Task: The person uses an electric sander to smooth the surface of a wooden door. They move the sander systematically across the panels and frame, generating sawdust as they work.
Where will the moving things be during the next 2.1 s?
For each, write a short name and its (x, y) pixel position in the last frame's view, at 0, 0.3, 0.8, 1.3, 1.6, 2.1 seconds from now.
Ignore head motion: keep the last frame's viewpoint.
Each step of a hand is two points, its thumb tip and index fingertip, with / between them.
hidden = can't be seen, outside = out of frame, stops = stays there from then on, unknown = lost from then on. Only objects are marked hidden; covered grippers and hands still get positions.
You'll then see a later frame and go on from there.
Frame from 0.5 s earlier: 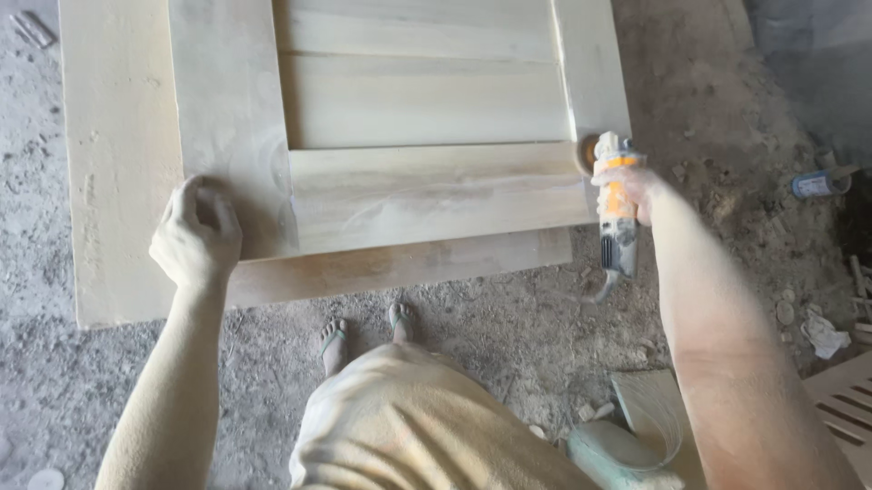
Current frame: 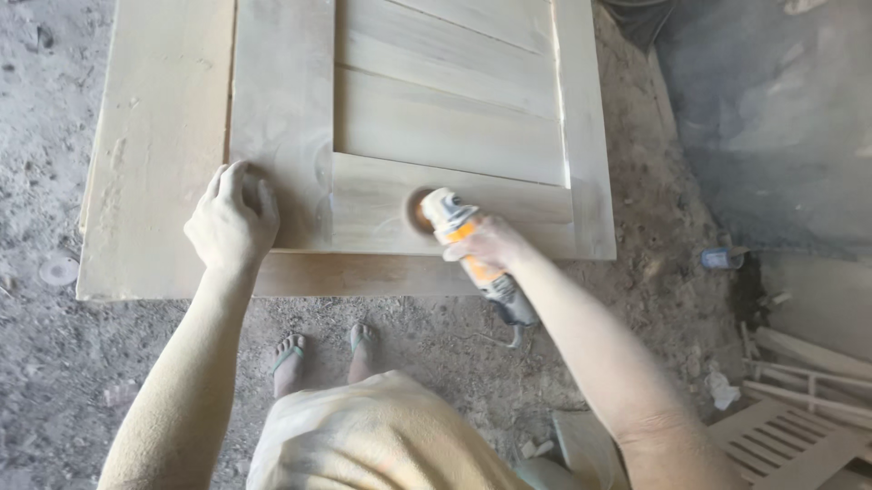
orange and white electric sander: (473, 253) (462, 268) (577, 278) (601, 275) (460, 237) (552, 254)
left hand: (259, 182)/(245, 166) (241, 178)/(235, 162) (248, 183)/(247, 171) (246, 191)/(243, 179) (229, 173)/(230, 160) (233, 181)/(234, 169)
right hand: (447, 259)/(447, 238) (436, 276)/(434, 249) (557, 274)/(559, 266) (578, 263)/(579, 258) (432, 246)/(432, 226) (527, 253)/(527, 238)

